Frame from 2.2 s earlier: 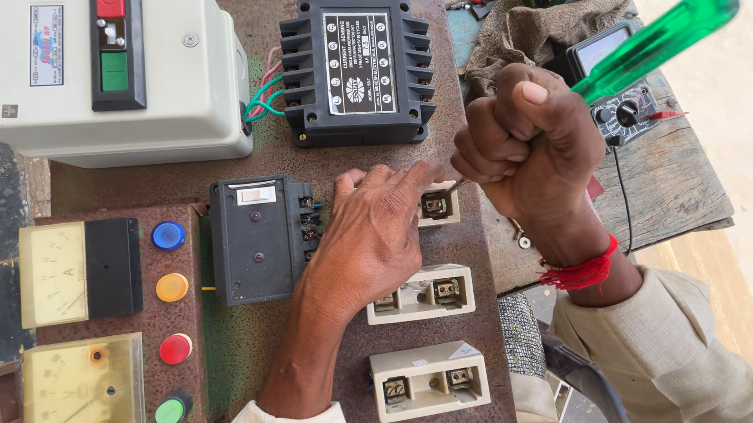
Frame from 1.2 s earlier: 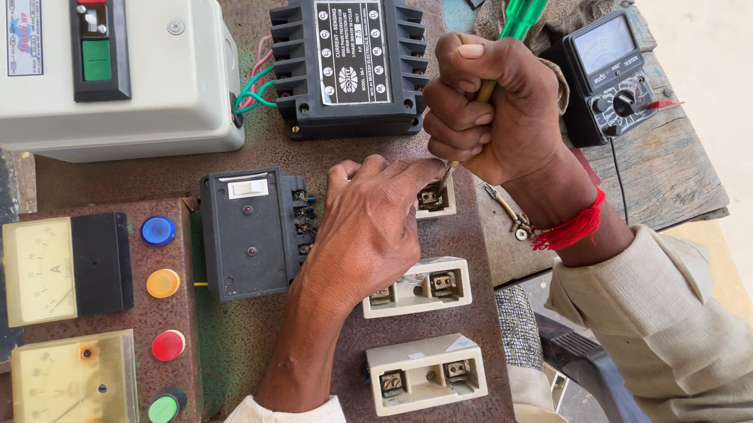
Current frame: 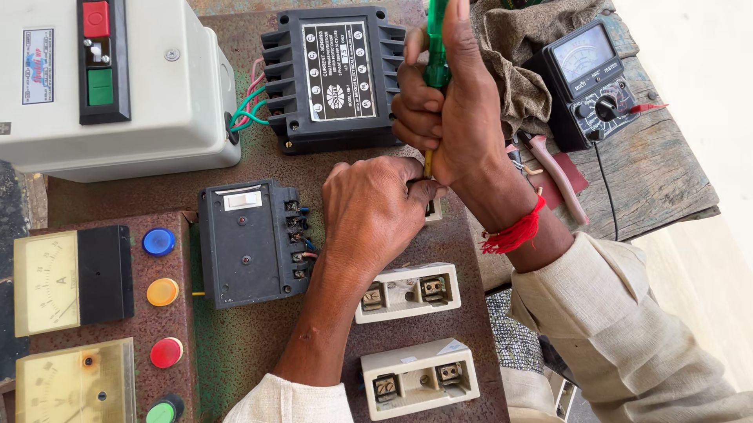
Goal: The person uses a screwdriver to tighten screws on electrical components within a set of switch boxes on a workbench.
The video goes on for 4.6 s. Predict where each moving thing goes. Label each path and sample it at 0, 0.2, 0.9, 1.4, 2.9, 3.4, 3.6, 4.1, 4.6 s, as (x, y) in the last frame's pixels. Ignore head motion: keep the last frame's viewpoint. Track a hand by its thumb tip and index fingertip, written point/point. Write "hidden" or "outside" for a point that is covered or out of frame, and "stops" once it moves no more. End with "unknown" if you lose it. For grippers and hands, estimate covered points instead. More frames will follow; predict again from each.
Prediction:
green-handled screwdriver: (437, 75) (442, 71) (441, 72) (444, 75) (469, 72) (489, 80) (492, 89) (514, 98) (499, 119)
left hand: (447, 187)/(424, 189) (447, 183)/(426, 187) (444, 183)/(427, 186) (445, 183)/(426, 186) (426, 180)/(428, 180) (429, 182)/(429, 180) (425, 183)/(427, 179) (426, 184)/(426, 183) (429, 190)/(430, 179)
right hand: outside/(410, 60) (484, 1)/(420, 66) outside/(421, 65) outside/(428, 68) (529, 7)/(456, 67) (560, 31)/(491, 67) (555, 41)/(487, 77) (580, 50)/(516, 81) (549, 82)/(503, 100)

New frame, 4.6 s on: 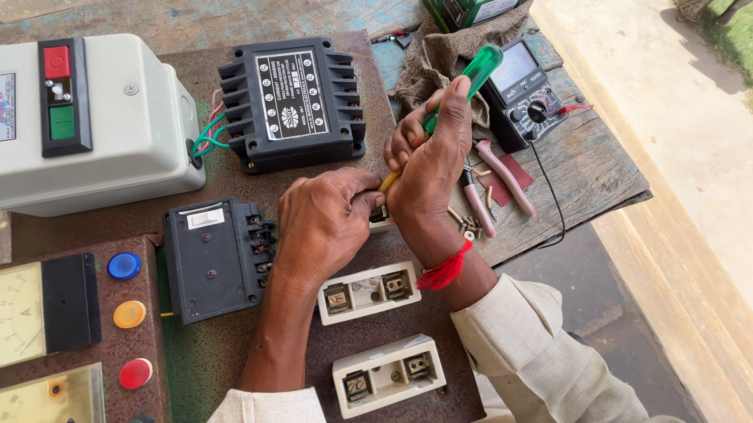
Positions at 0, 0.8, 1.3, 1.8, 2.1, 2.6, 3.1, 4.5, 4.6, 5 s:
green-handled screwdriver: (433, 122) (465, 124) (464, 130) (467, 134) (431, 152) (360, 181) (409, 130) (423, 131) (409, 135) (399, 135)
left hand: (379, 191)/(379, 182) (353, 180)/(363, 172) (350, 180)/(358, 178) (351, 181)/(359, 179) (359, 187)/(362, 182) (365, 189)/(357, 189) (350, 191)/(365, 176) (359, 191)/(381, 177) stops
right hand: (469, 86)/(435, 105) (458, 116)/(429, 145) (473, 113)/(442, 167) (461, 124)/(443, 172) (418, 158)/(425, 189) (328, 195)/(358, 215) (398, 116)/(414, 163) (410, 130)/(420, 167) (393, 142)/(410, 174) (382, 134)/(394, 168)

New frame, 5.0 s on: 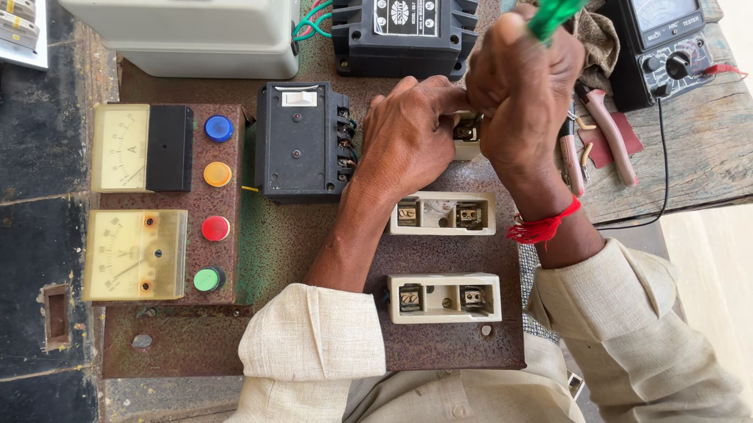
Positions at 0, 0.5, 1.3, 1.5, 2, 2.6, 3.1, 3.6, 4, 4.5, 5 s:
green-handled screwdriver: (532, 38) (607, 33) (597, 48) (614, 47) (606, 50) (592, 62) (594, 57) (551, 75) (544, 44) (615, 27) (616, 59)
right hand: (518, 27)/(506, 84) (649, 13)/(572, 75) (665, 38)/(571, 86) (650, 45)/(570, 93) (677, 33)/(583, 82) (637, 37)/(557, 97) (638, 35)/(559, 96) (534, 79)/(516, 121) (544, 29)/(519, 92) outside/(577, 72) (657, 48)/(585, 81)

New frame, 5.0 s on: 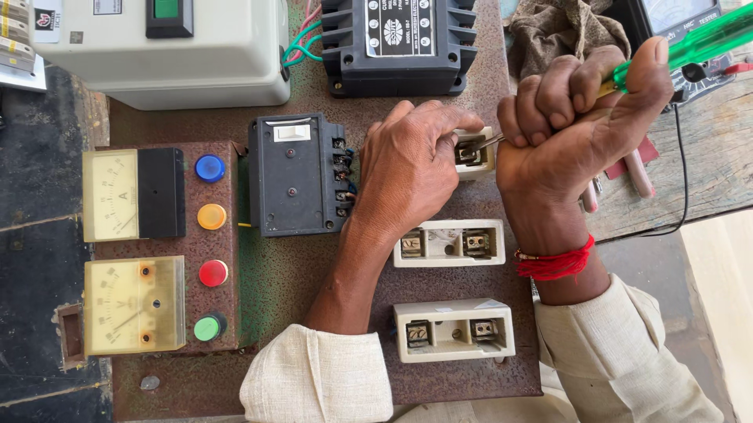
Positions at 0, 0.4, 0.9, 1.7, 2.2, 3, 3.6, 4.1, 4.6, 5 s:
green-handled screwdriver: (620, 79) (617, 85) (613, 75) (583, 43) (580, 33) (568, 30) (568, 27) (575, 20) (552, 18) (546, 24)
right hand: (664, 64)/(586, 105) (663, 68)/(587, 112) (655, 64)/(582, 109) (625, 7)/(566, 90) (617, 4)/(565, 89) (607, 13)/(559, 73) outside/(559, 85) outside/(558, 78) outside/(552, 71) outside/(550, 78)

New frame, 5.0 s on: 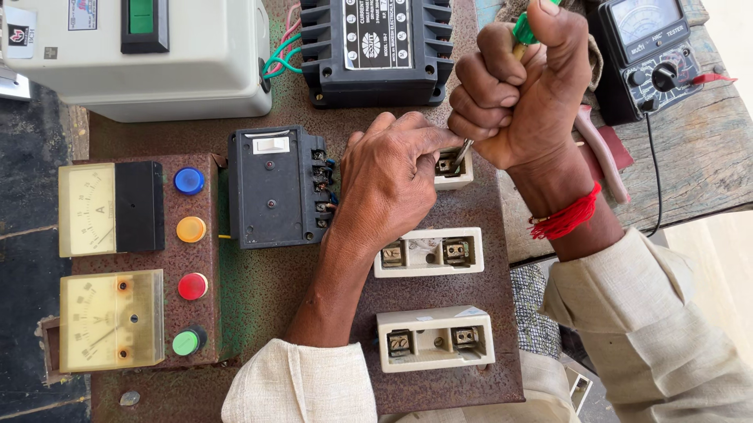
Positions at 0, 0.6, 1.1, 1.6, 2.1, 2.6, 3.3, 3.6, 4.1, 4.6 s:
green-handled screwdriver: (525, 32) (535, 53) (534, 62) (529, 58) (553, 70) (559, 88) (553, 70) (548, 61) (546, 61) (535, 73)
left hand: (436, 152)/(460, 142) (434, 158)/(455, 135) (429, 161)/(452, 131) (424, 161)/(445, 133) (423, 155)/(444, 133) (431, 162)/(450, 136) (430, 162)/(452, 133) (429, 162)/(451, 133) (429, 161)/(453, 136) (425, 158)/(446, 141)
right hand: (555, 4)/(530, 85) (567, 41)/(520, 98) (542, 51)/(510, 91) (521, 51)/(502, 105) (547, 56)/(519, 107) (578, 57)/(531, 101) (560, 41)/(519, 93) (541, 37)/(515, 95) (547, 32)/(519, 92) (517, 53)/(510, 117)

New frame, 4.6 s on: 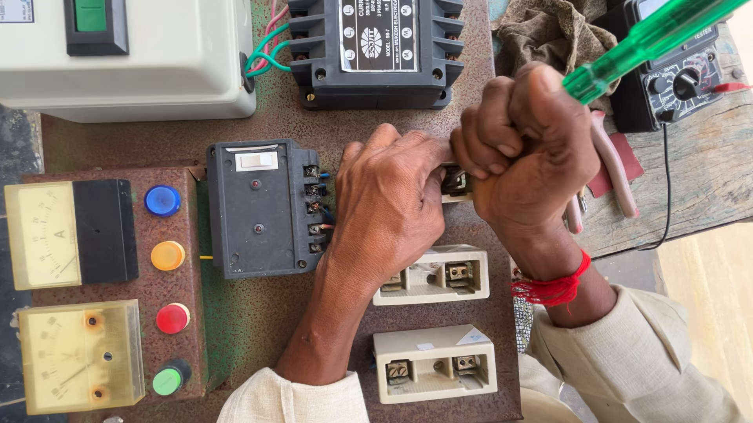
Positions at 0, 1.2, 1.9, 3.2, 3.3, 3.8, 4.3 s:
green-handled screwdriver: (569, 92) (526, 141) (566, 119) (523, 98) (514, 91) (531, 93) (507, 80)
left hand: (429, 174)/(453, 156) (421, 119)/(432, 126) (401, 128)/(434, 121) (404, 137)/(439, 141) (406, 136)/(436, 138) (412, 139)/(442, 140) (417, 137)/(443, 143)
right hand: (552, 68)/(533, 138) (476, 133)/(492, 183) (531, 90)/(542, 157) (477, 100)/(468, 121) (468, 136)/(463, 127) (459, 134)/(494, 115) (429, 137)/(470, 104)

